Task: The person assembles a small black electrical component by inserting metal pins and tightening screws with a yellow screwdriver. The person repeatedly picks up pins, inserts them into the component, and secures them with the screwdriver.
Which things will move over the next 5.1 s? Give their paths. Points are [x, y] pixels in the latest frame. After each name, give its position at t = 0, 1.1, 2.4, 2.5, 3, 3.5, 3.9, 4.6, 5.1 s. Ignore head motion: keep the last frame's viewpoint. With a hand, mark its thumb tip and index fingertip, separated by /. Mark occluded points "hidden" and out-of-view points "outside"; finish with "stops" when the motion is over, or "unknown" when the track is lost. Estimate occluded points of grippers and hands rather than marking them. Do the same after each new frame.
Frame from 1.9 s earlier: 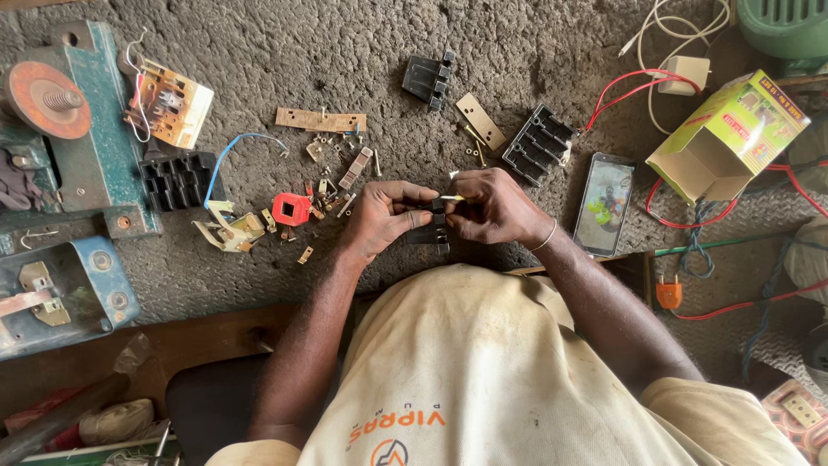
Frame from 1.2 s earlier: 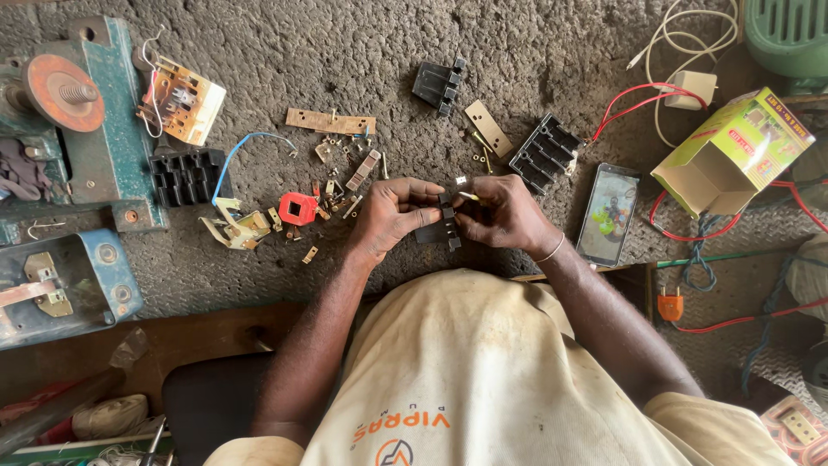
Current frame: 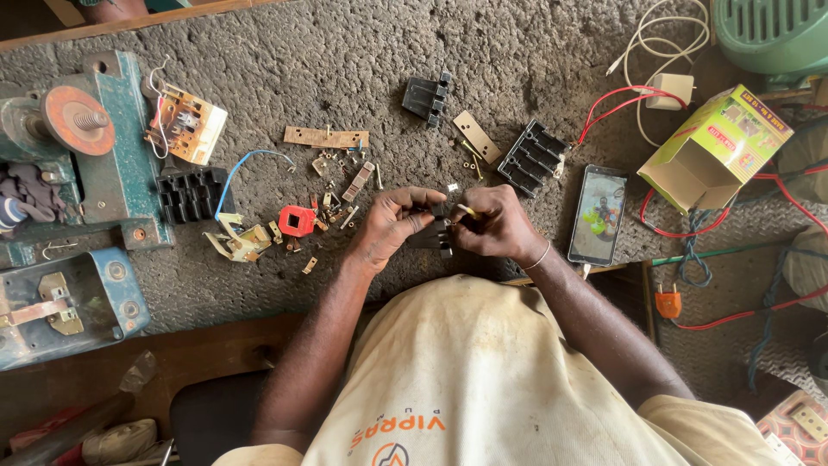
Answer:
black plastic contact carrier: [431, 228] [417, 217] [410, 212] [412, 211] [409, 213] [412, 210] [415, 214] stops
yellow screwdriver: [471, 212] [473, 194] [466, 212] [462, 212] [451, 229] [450, 224] [471, 217] [462, 221] [470, 223]
left hand: [434, 220]/[440, 200] [418, 222]/[421, 205] [428, 236]/[415, 179] [428, 236]/[414, 181] [426, 237]/[416, 184] [429, 233]/[423, 184] [429, 232]/[423, 187] [430, 242]/[430, 194] [428, 243]/[431, 196]
right hand: [458, 228]/[460, 223] [461, 204]/[464, 190] [450, 230]/[449, 230] [450, 226]/[445, 228] [453, 231]/[451, 223] [456, 231]/[463, 222] [445, 229]/[441, 227] [450, 240]/[446, 231] [450, 243]/[446, 232]

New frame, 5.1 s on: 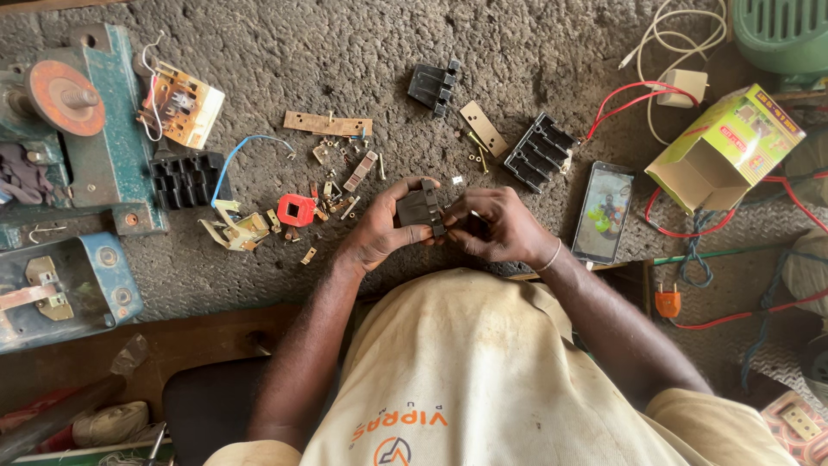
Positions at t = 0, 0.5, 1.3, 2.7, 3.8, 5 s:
black plastic contact carrier: [419, 208] [420, 208] [411, 198] [165, 223] [175, 248] [175, 248]
black plastic contact carrier: [433, 87] [433, 87] [433, 87] [433, 87] [397, 197] [409, 223]
yellow screwdriver: [476, 215] [479, 206] [484, 193] hidden [519, 179] [532, 200]
large black ribbed terminal housing: [540, 151] [540, 151] [540, 151] [540, 151] [549, 132] [538, 135]
left hand: [431, 234]/[436, 186] [431, 239]/[438, 187] [417, 216]/[416, 169] [188, 214]/[141, 200] [427, 232]/[400, 174] [446, 261]/[410, 194]
right hand: [454, 235]/[450, 223] [462, 239]/[452, 228] [469, 199]/[467, 189] [467, 225]/[463, 214] [513, 187]/[524, 169] [449, 188]/[463, 185]

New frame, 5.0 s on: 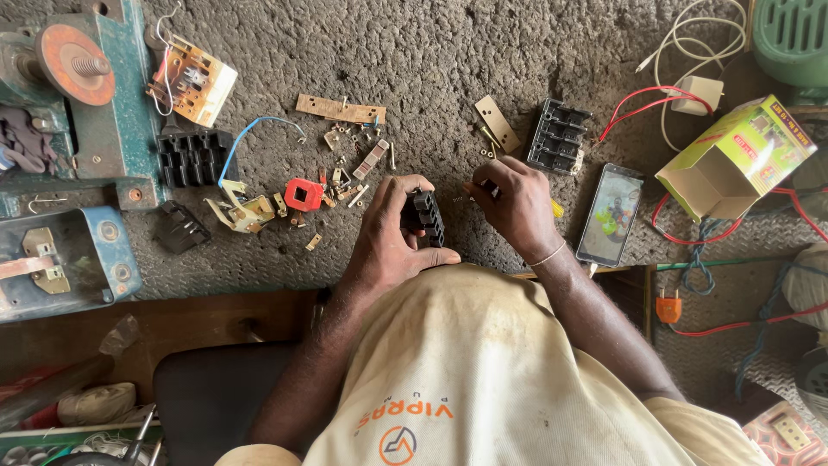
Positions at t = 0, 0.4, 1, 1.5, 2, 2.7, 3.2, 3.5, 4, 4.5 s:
black plastic contact carrier: [424, 217] [421, 220] [418, 224] [429, 224] [433, 229] [429, 225] [433, 228] [441, 241] [438, 235] [437, 234]
left hand: [459, 258]/[427, 187] [449, 247]/[428, 196] [450, 252]/[436, 205] [451, 249]/[445, 203] [442, 242]/[446, 204] [441, 239]/[439, 201] [445, 243]/[447, 202] [433, 227]/[456, 210] [428, 217]/[451, 207] [428, 217]/[448, 203]
right hand: [465, 185]/[480, 183] [465, 185]/[475, 180] [477, 181]/[483, 174] [483, 193]/[480, 177] [494, 187]/[496, 176] [492, 187]/[494, 178] [485, 192]/[488, 185] [475, 213]/[482, 209] [491, 190]/[491, 178] [474, 205]/[476, 192]

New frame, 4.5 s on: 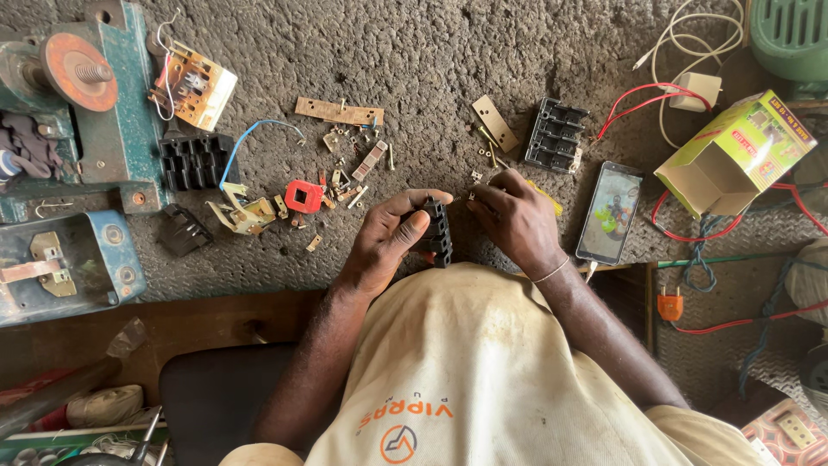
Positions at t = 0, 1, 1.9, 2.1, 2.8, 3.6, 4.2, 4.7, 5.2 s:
black plastic contact carrier: [435, 233] [467, 244] [475, 247] [478, 248] [526, 262] [541, 266] [537, 259] [534, 252] [491, 247]
small brass contact piece: [471, 195] [490, 287] [511, 294] [514, 296] hidden hidden hidden hidden hidden
left hand: [426, 217]/[446, 203] [473, 295]/[469, 288] [497, 299]/[495, 293] [491, 301]/[502, 289] [539, 336]/[570, 325] [538, 347]/[535, 338] [540, 315]/[532, 324] [536, 310]/[523, 319] [512, 303]/[495, 309]
right hand: [473, 205]/[475, 192] [493, 290]/[501, 283] [512, 289]/[523, 281] [515, 284]/[526, 271] [573, 294]/[575, 277] [571, 309]/[587, 281] [565, 299]/[586, 279] [565, 290]/[584, 272] [583, 177]/[585, 164]

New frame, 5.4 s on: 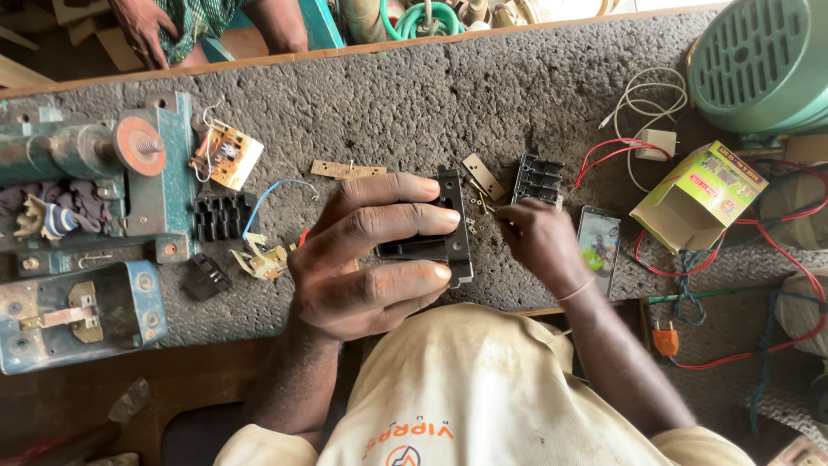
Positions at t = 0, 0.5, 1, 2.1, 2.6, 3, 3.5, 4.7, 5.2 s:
black plastic contact carrier: [432, 233] [432, 235] [432, 248] [460, 257] [459, 261] [459, 260] [461, 260] [463, 261] [445, 258]
left hand: [460, 277]/[436, 271] [458, 275]/[434, 271] [461, 299]/[430, 281] [475, 316]/[458, 298] [470, 314]/[456, 302] [471, 314]/[455, 299] [471, 319]/[450, 290] [472, 327]/[448, 290] [429, 317]/[410, 278]
right hand: [491, 218]/[491, 209] [471, 249]/[466, 240] [464, 262]/[455, 241] [508, 308]/[533, 293] [502, 311]/[520, 301] [501, 308]/[515, 294] [501, 296]/[504, 286] [497, 303]/[499, 292] [592, 226]/[590, 208]

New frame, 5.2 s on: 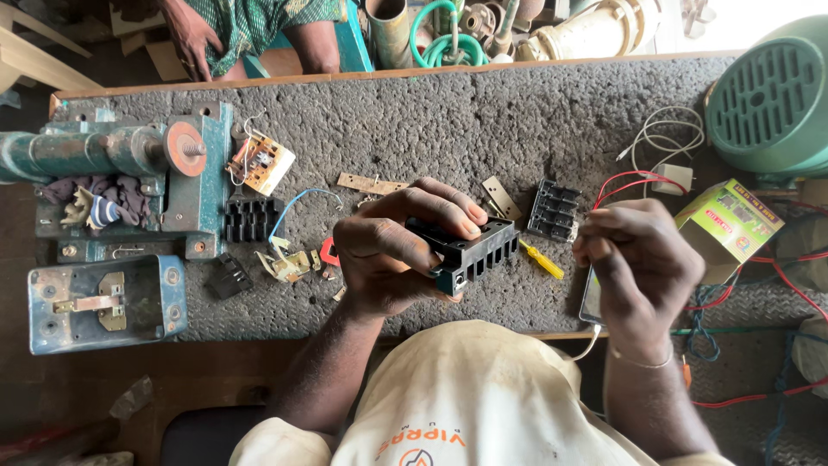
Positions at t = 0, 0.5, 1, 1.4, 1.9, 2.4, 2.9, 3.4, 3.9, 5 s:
black plastic contact carrier: [468, 252] [467, 239] [469, 246] [470, 251] [490, 244] [467, 239] [469, 241] [471, 241] [473, 244] [487, 250]
yellow screwdriver: [533, 252] [533, 252] [533, 252] [529, 250] [565, 252] [628, 298] [597, 304] [563, 323] [572, 319] [554, 329]
left hand: [450, 306]/[434, 270] [472, 288]/[456, 258] [486, 276]/[475, 266] [487, 278]/[474, 263] [503, 279]/[496, 260] [482, 285]/[467, 260] [481, 284]/[463, 260] [483, 284]/[462, 260] [484, 288]/[465, 261] [502, 281]/[489, 263]
right hand: [604, 238]/[602, 221] [539, 270]/[538, 256] [536, 249]/[527, 236] [528, 257]/[528, 241] [566, 271]/[568, 253] [612, 322]/[593, 298] [592, 329]/[561, 299] [548, 344]/[541, 322] [572, 340]/[554, 313] [506, 283]/[514, 280]

